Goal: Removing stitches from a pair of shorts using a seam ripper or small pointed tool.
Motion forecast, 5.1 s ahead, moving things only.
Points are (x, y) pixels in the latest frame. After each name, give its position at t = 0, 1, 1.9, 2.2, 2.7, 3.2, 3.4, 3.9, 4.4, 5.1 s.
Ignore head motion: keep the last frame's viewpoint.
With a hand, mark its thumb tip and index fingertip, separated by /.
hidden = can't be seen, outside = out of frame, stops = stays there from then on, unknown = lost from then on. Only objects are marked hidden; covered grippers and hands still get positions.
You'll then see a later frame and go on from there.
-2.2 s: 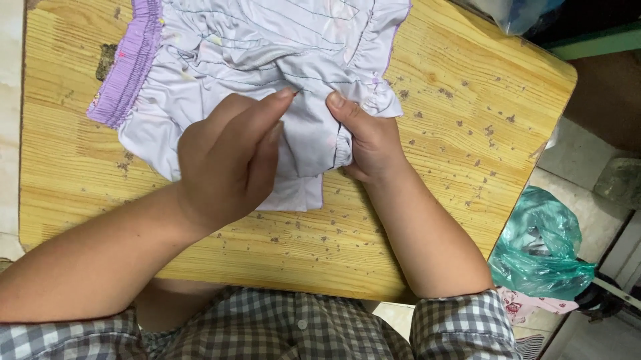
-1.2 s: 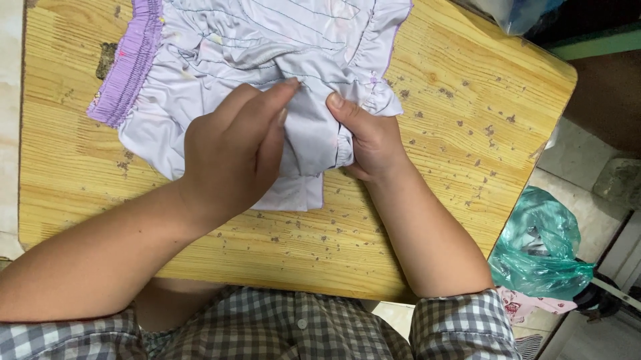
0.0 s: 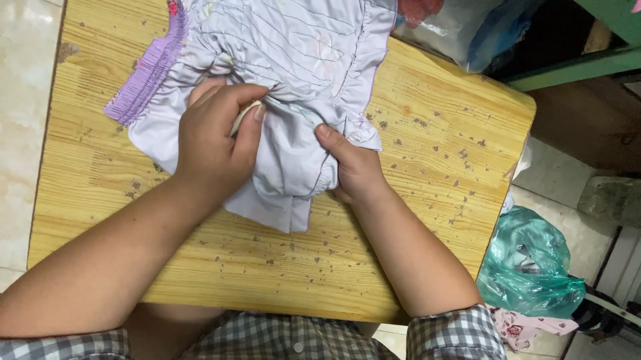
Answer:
lavender shorts with purple waistband: (265, 72) (260, 84) (260, 87) (260, 86) (260, 87) (259, 87) (259, 86) (261, 78) stops
small seam ripper: (250, 109) (292, 118) (298, 125) (295, 123) (297, 125) (297, 125) (297, 125) (262, 115) (255, 71) (257, 78)
left hand: (258, 112)/(267, 94) (270, 138)/(284, 121) (272, 144)/(289, 128) (264, 141)/(287, 126) (266, 142)/(290, 126) (267, 143)/(290, 127) (269, 142)/(288, 128) (257, 119)/(268, 95) (254, 79)/(262, 60) (255, 88)/(264, 73)
right hand: (317, 129)/(312, 96) (320, 128)/(307, 112) (311, 133)/(313, 101) (313, 132)/(314, 102) (311, 132)/(313, 103) (311, 132)/(314, 102) (310, 133)/(314, 102) (312, 131)/(313, 101) (311, 125)/(301, 101) (308, 125)/(298, 112)

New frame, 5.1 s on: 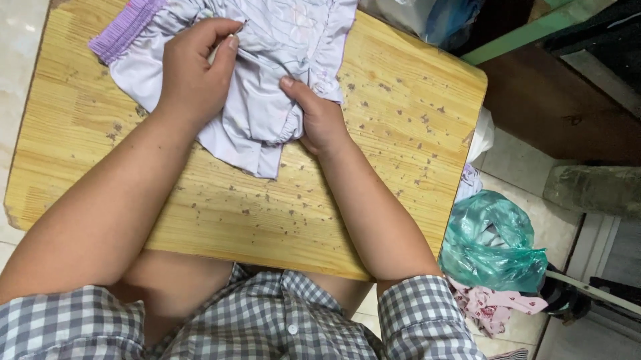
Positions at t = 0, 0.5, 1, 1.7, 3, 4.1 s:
lavender shorts with purple waistband: (243, 42) (244, 37) (241, 38) (242, 43) (252, 48) (244, 59)
small seam ripper: (234, 33) (234, 40) (236, 49) (243, 73) (239, 82) (273, 87)
left hand: (233, 42)/(241, 29) (232, 47)/(243, 33) (234, 53)/(245, 41) (248, 74)/(258, 62) (252, 75)/(260, 63) (256, 106)/(267, 87)
right hand: (282, 84)/(274, 76) (281, 87)/(276, 70) (280, 85)/(283, 59) (286, 81)/(286, 55) (296, 84)/(298, 64) (295, 96)/(295, 70)

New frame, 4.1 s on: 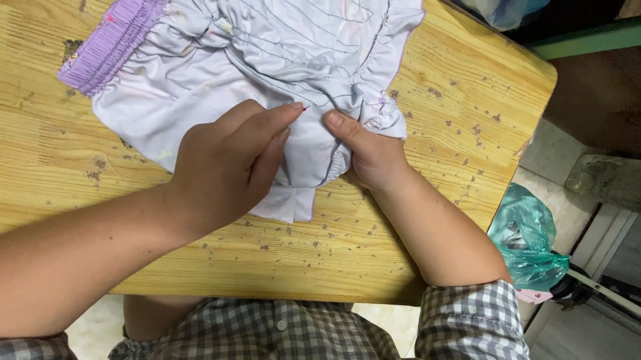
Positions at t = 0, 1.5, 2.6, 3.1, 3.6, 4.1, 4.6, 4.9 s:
lavender shorts with purple waistband: (258, 60) (260, 52) (278, 60) (271, 57) (267, 62) (228, 111) (244, 91) (256, 83)
small seam ripper: (301, 109) (302, 109) (261, 76) (243, 51) (229, 31) (217, 15) (325, 104) (273, 113)
left hand: (279, 134)/(294, 109) (282, 136)/(299, 109) (279, 66)/(294, 27) outside outside (234, 29)/(235, 32) (322, 112)/(309, 102) (276, 117)/(280, 96)
right hand: (328, 115)/(325, 72) (316, 122)/(311, 88) (308, 114)/(309, 83) (319, 112)/(318, 80) (320, 125)/(315, 84) (301, 163)/(300, 145) (313, 138)/(310, 132) (316, 114)/(312, 90)

